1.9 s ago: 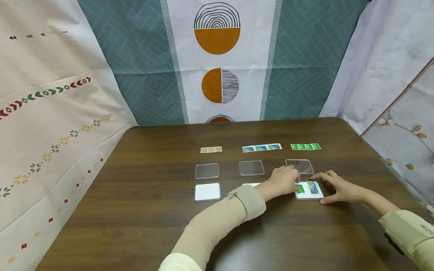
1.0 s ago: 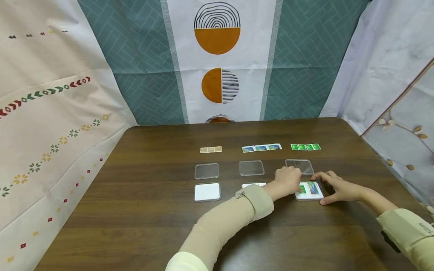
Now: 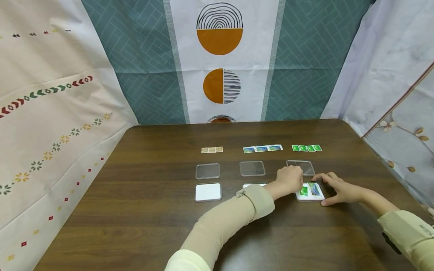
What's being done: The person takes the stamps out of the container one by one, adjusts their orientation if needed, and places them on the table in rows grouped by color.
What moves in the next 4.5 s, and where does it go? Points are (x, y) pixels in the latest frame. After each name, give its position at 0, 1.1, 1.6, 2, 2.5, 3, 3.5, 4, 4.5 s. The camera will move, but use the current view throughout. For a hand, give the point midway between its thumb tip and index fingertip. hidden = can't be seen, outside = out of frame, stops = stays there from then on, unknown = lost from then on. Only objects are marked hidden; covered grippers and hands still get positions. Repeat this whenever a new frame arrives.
green postage stamp: (304, 191) (297, 166) (290, 152) (289, 146) stops
left hand: (297, 184) (292, 165) (286, 150) (283, 144) (282, 141) (281, 141) (282, 141) (282, 140) (288, 145)

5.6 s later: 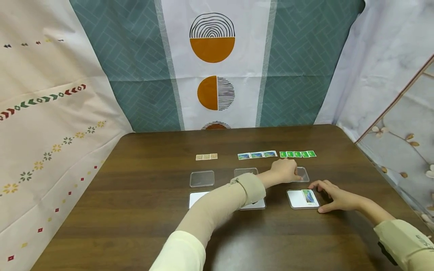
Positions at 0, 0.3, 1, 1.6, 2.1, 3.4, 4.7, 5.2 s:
blue landscape postage stamp: (309, 196) (309, 196) (308, 196) (309, 196) (308, 196) (303, 194) (290, 184) (269, 169)
left hand: (298, 180) (299, 191) (302, 198) (306, 198) (305, 197) (301, 189) (287, 183) (265, 168)

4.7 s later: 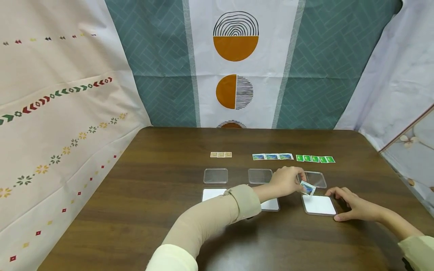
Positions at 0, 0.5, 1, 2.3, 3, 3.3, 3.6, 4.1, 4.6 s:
blue landscape postage stamp: (308, 188) (286, 171) (258, 153) (240, 155) (243, 156) stops
left hand: (304, 187) (283, 169) (254, 151) (236, 151) (238, 153) (239, 153) (237, 154) (236, 156) (235, 153)

